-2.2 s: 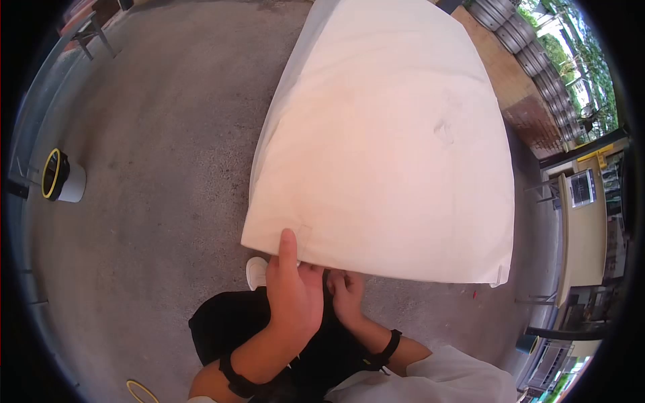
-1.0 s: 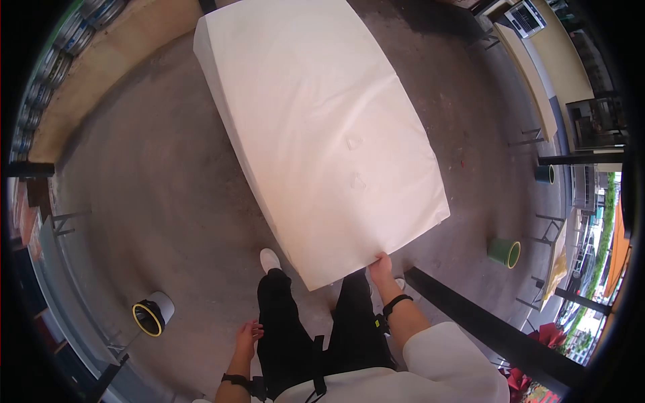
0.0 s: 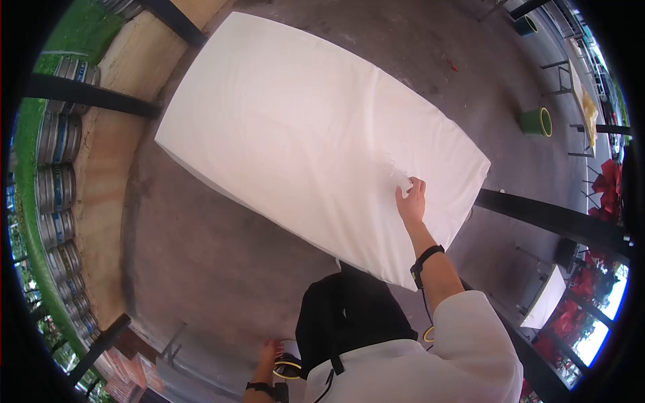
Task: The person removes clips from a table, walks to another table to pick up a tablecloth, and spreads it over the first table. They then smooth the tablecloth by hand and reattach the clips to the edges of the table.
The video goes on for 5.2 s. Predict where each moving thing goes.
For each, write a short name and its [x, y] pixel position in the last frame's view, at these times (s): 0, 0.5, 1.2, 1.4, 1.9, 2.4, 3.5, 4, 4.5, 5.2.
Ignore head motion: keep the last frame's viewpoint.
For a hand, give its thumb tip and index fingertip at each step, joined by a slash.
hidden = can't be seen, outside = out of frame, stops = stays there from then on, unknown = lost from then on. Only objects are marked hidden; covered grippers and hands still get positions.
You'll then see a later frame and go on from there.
white tablecloth: [317, 141] [317, 141] [317, 141] [317, 141] [297, 142] [287, 132] [291, 139] [291, 137] [295, 136] [284, 125]
clear plastic table clips: [400, 177] [344, 160] [210, 70] [210, 63] stops
left hand: [274, 339]/[278, 340] [202, 329]/[206, 330] [111, 156]/[114, 153] [123, 109]/[128, 104] [228, 30]/[244, 23] [227, 34]/[245, 27] [245, 20]/[252, 18] [246, 16]/[249, 17] [162, 94]/[167, 93] [171, 130]/[177, 132]
right hand: [401, 190]/[410, 177] [348, 174]/[362, 165] [203, 72]/[211, 61] [195, 72]/[211, 60] [179, 139]/[184, 155] [177, 135]/[181, 151] [164, 139]/[167, 144] [165, 143]/[166, 145] [168, 140]/[168, 141] [171, 117]/[171, 123]

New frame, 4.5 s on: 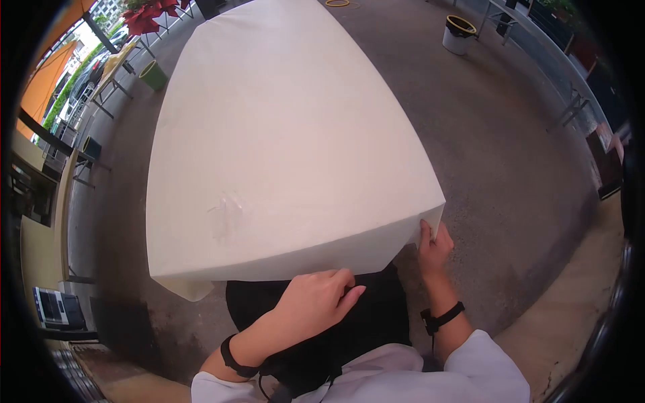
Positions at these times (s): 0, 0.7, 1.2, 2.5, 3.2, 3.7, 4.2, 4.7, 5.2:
white tablecloth: [287, 146] [297, 168] [292, 167] [296, 172] [297, 179] [294, 169] [294, 167] [295, 170] [286, 172]
left hand: [358, 293]/[348, 285] [405, 230]/[400, 224] [399, 223]/[401, 221] [374, 204]/[376, 200] [351, 213]/[351, 205] [375, 211]/[370, 198] [375, 206]/[378, 189] [367, 232]/[370, 213] [366, 237]/[366, 216]
right hand: [424, 222]/[426, 223] [390, 263]/[397, 246] [424, 213]/[416, 207] [399, 229]/[397, 217] [386, 208]/[386, 199] [388, 205]/[386, 199] [418, 227]/[404, 208] [425, 215]/[397, 201] [429, 211]/[399, 180]

